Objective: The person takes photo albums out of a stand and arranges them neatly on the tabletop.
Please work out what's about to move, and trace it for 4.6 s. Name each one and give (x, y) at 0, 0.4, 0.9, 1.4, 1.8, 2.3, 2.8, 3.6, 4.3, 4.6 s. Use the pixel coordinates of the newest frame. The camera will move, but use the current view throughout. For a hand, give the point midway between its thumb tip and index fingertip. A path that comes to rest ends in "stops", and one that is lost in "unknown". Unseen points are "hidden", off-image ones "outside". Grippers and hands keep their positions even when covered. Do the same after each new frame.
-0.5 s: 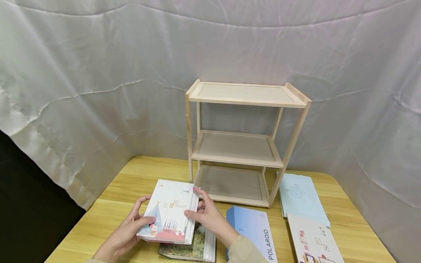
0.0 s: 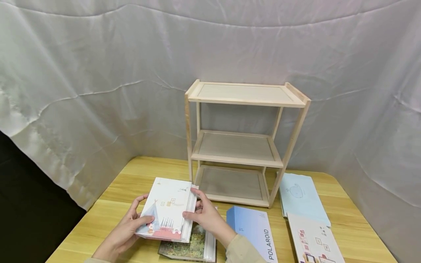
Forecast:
white illustrated photo album: (167, 210) (165, 210) (162, 210) (158, 210) (156, 210) (155, 205) (153, 196) (154, 182) (154, 177) (151, 176)
left hand: (153, 205) (151, 205) (146, 205) (143, 206) (140, 206) (140, 202) (138, 192) (141, 178) (141, 171) (139, 171)
right hand: (188, 200) (187, 201) (185, 203) (182, 206) (180, 208) (177, 205) (173, 201) (172, 196) (166, 194) (161, 196)

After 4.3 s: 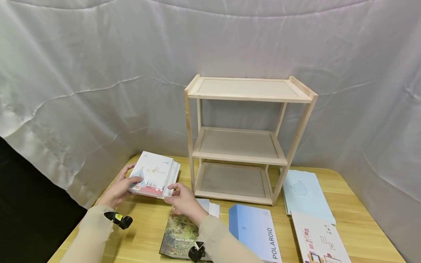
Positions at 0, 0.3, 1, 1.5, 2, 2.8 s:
white illustrated photo album: (155, 175) (152, 175) (153, 180) (154, 183) stops
left hand: (142, 170) (139, 169) (142, 176) (143, 180) (141, 181) (137, 185)
right hand: (167, 194) (162, 195) (155, 204) (155, 206) (157, 210) (185, 206)

